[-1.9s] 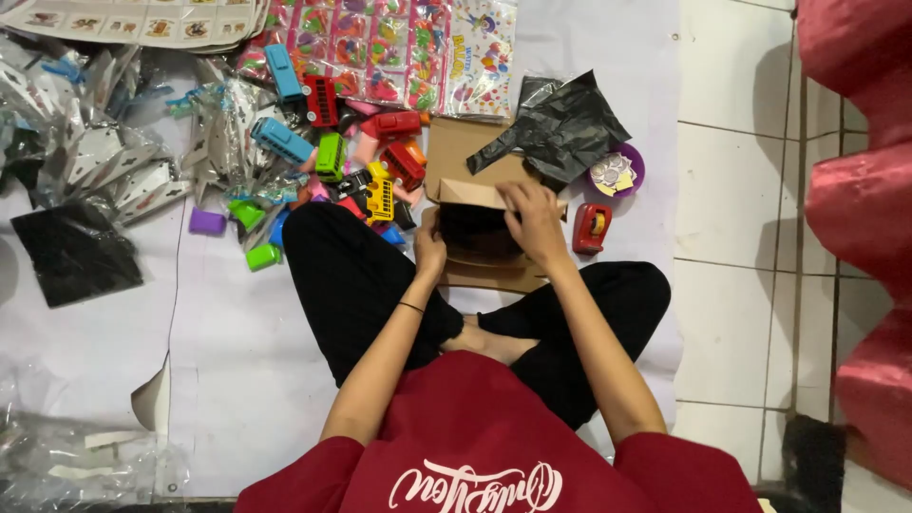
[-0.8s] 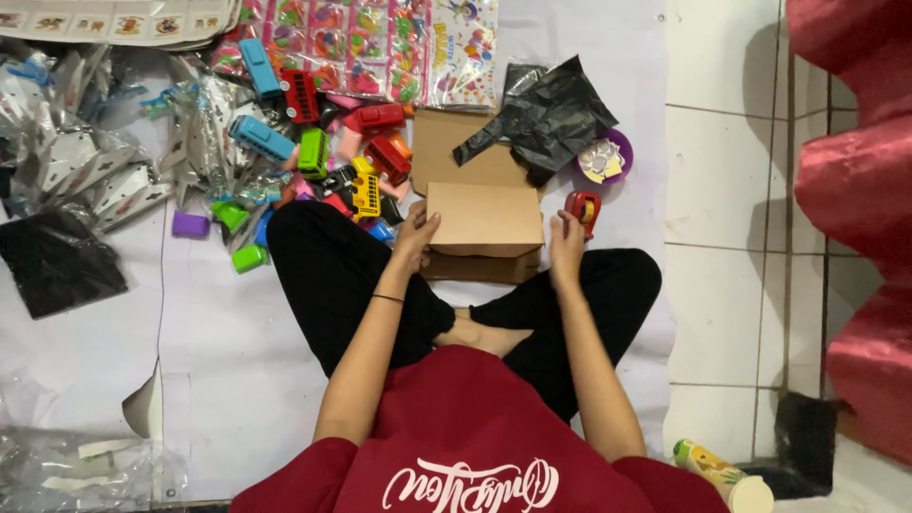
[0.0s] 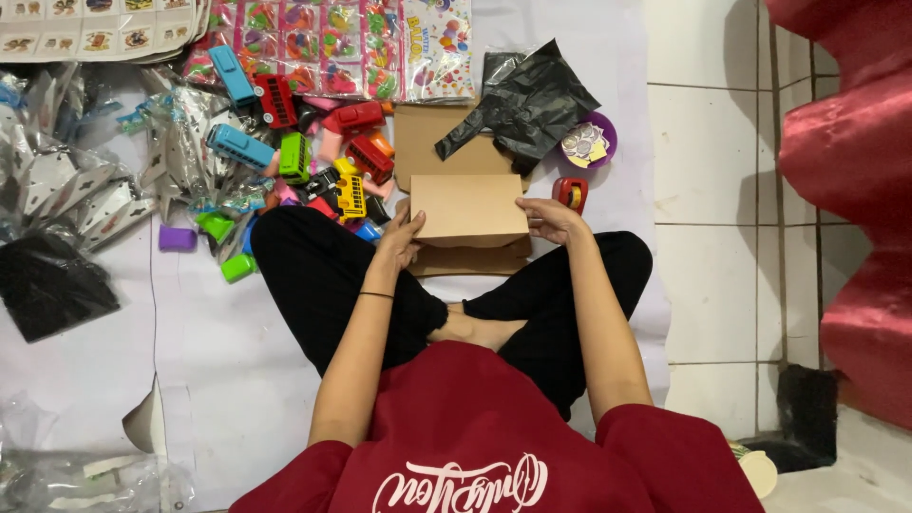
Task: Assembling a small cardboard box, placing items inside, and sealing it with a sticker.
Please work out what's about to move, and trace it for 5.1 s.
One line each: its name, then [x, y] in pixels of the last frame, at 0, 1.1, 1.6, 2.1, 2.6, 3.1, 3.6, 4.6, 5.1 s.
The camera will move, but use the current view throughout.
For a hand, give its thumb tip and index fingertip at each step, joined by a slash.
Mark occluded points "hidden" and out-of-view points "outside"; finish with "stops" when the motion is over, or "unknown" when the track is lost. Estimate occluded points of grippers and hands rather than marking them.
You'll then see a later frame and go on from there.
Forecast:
small brown cardboard box: [469, 212] [464, 201] stops
left hand: [426, 209]/[406, 205] [424, 209]/[407, 220] [430, 209]/[410, 216] [429, 211]/[417, 210] [415, 202]/[413, 204] [413, 202]/[409, 215] [419, 201]/[407, 198] [416, 188]/[408, 182] [428, 180]/[399, 189]
right hand: [513, 198]/[515, 203] [511, 201]/[520, 199] [516, 194]/[523, 193] [517, 200]/[513, 198] [516, 201]/[514, 196] [515, 201]/[509, 203] [515, 199]/[519, 196] [519, 199]/[513, 197] [523, 173]/[518, 162]

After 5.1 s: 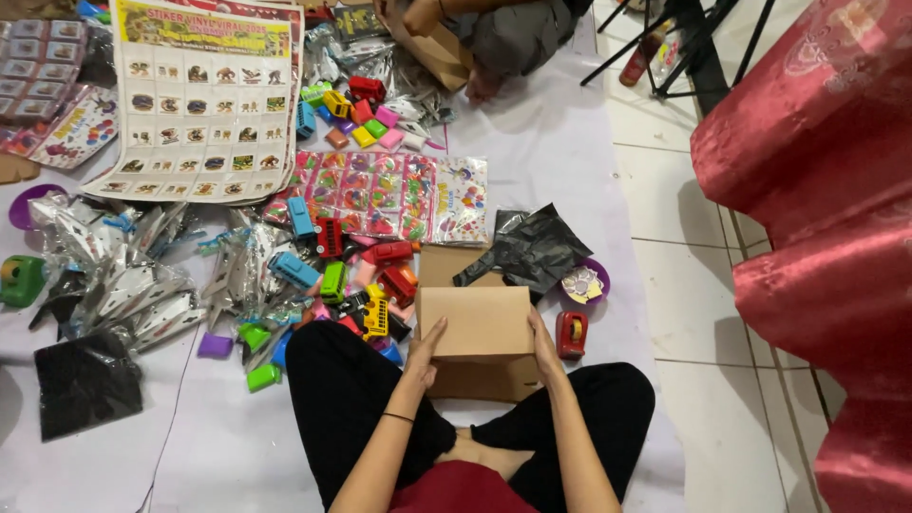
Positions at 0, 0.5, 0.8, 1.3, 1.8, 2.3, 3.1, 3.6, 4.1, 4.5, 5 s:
small brown cardboard box: [476, 323] [477, 319] [477, 317] [478, 293] [473, 275] [472, 270] [491, 265] [496, 268] [488, 280] stops
left hand: [450, 309]/[424, 315] [442, 301]/[443, 311] [445, 299]/[448, 308] [482, 306]/[465, 307] [488, 285]/[464, 287] [491, 305]/[459, 281] [414, 281]/[432, 257] [434, 300]/[409, 243] [433, 288]/[411, 251] [430, 288]/[411, 251] [439, 307]/[404, 264]
right hand: [529, 307]/[526, 299] [538, 298]/[522, 296] [524, 301]/[526, 292] [527, 290]/[524, 285] [540, 274]/[521, 270] [544, 268]/[522, 268] [570, 271]/[573, 252] [576, 268]/[569, 250] [569, 268]/[550, 253] [548, 312]/[555, 260] [563, 290]/[561, 265]

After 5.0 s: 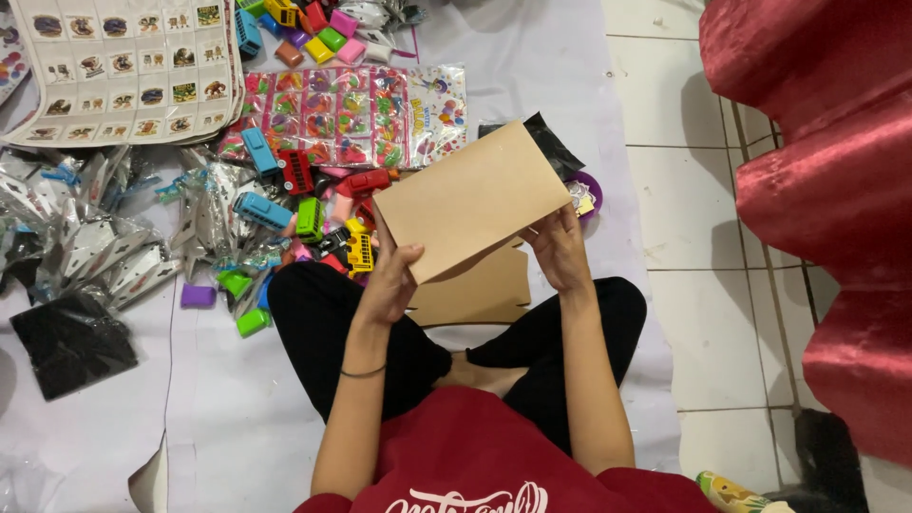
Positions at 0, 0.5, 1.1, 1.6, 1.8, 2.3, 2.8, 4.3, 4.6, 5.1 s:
small brown cardboard box: [472, 202] [478, 229] [471, 245] [466, 243] [466, 245] [464, 251] [455, 248] [528, 229] [526, 230] [487, 234]
left hand: [418, 242]/[376, 197] [447, 269]/[401, 242] [463, 231]/[458, 241] [465, 230]/[447, 240] [458, 236]/[440, 243] [453, 245]/[439, 253] [447, 250]/[442, 246] [519, 228]/[527, 238] [516, 230]/[527, 241] [479, 234]/[495, 244]
right hand: [552, 212]/[550, 183] [539, 211]/[547, 190] [528, 215]/[530, 183] [513, 231]/[513, 217] [512, 241]/[510, 230] [504, 249]/[507, 240] [491, 258]/[505, 242] [563, 257]/[570, 259] [571, 255]/[578, 254] [553, 253]/[589, 233]

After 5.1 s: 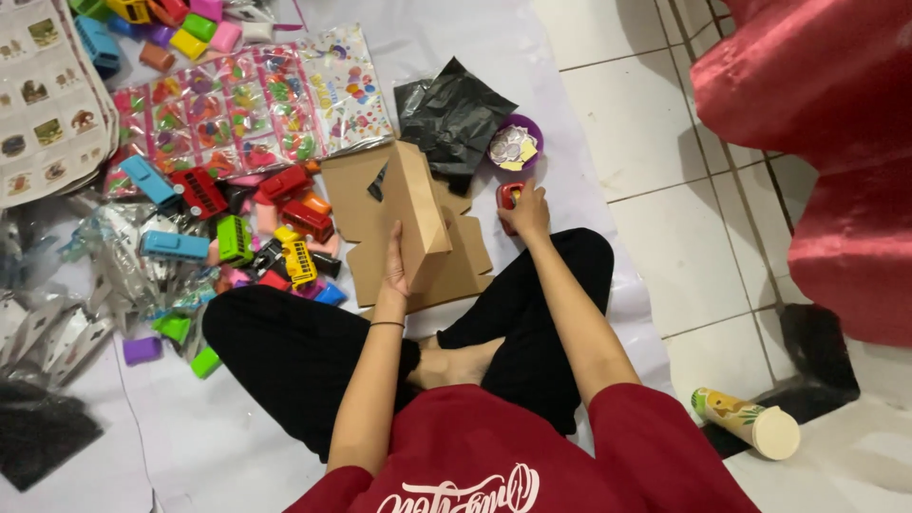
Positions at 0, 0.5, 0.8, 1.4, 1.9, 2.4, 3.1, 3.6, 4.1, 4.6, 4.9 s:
small brown cardboard box: [416, 214] [405, 219] [424, 202] [431, 203] [435, 201] [446, 196] [441, 202] [436, 202] [447, 191] stops
red tape dispenser: [510, 205] [486, 202] [484, 202] [481, 203] [480, 204] [483, 198] [481, 200] [480, 200] [484, 195] stops
left hand: [404, 217]/[430, 220] [391, 225]/[417, 228] [411, 208]/[433, 214] [416, 208]/[438, 212] [420, 206]/[443, 211] [432, 198]/[456, 206] [428, 204]/[449, 210] [423, 204]/[441, 210] [434, 193]/[454, 201] stops
right hand: [497, 213]/[531, 182] [470, 203]/[503, 176] [495, 192]/[502, 192] [487, 201]/[493, 198] [491, 196]/[499, 198] [494, 207]/[492, 216] [475, 193]/[496, 196] [488, 203]/[491, 196] [489, 201]/[496, 204] [490, 207]/[492, 212] [490, 213]/[492, 219]

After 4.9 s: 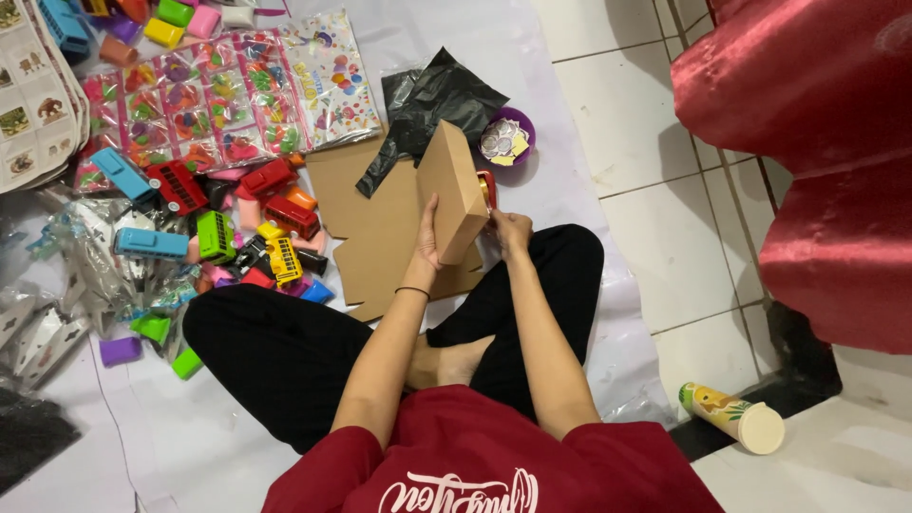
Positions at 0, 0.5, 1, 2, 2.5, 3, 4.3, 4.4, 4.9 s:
small brown cardboard box: [452, 191] [455, 190] [455, 190] [459, 190] [443, 193] [402, 229] [391, 250] [389, 251] [376, 235]
left hand: [440, 194]/[457, 200] [440, 193]/[458, 201] [443, 194]/[460, 199] [444, 192]/[461, 197] [429, 200]/[450, 202] [391, 238]/[410, 234] [379, 260]/[386, 252] [384, 257]/[387, 247] [370, 238]/[326, 221]
right hand: [490, 212]/[492, 217] [493, 216]/[494, 223] [493, 215]/[496, 222] [486, 225]/[487, 220] [513, 200]/[509, 198] [425, 232]/[438, 195] [437, 246]/[459, 192] [422, 255]/[447, 197] [419, 228]/[444, 202]

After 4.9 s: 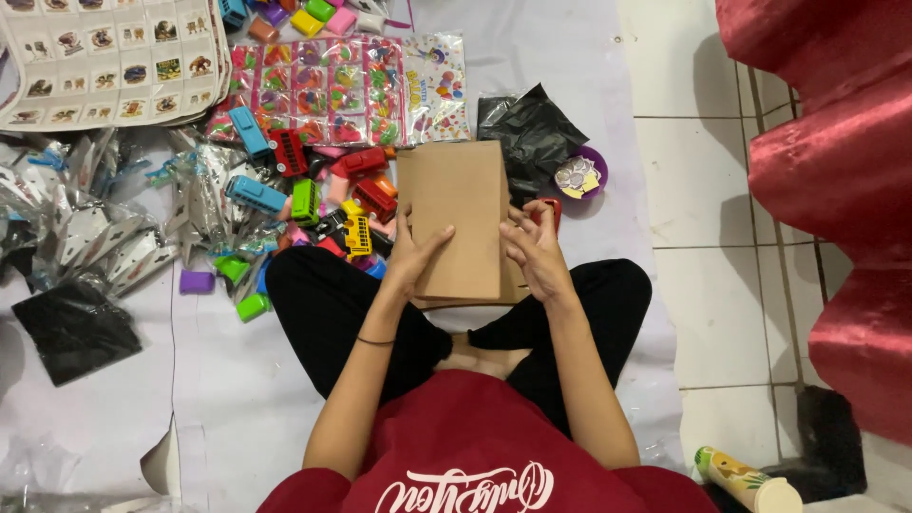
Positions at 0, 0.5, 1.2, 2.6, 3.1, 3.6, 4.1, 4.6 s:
small brown cardboard box: [457, 224] [478, 239] [465, 258] [474, 255] stops
left hand: [453, 225]/[411, 203] [445, 213]/[411, 177] [424, 227]/[416, 222] [456, 268]/[443, 256] [460, 272]/[445, 259] [462, 272]/[446, 259] [469, 276]/[453, 263] [470, 275]/[452, 262]
right hand: [500, 225]/[525, 208] [501, 239]/[522, 203] [469, 252]/[478, 220] [488, 227]/[490, 221] [489, 231]/[487, 226] [488, 238]/[506, 199] [489, 242]/[500, 205] [489, 238]/[496, 206]

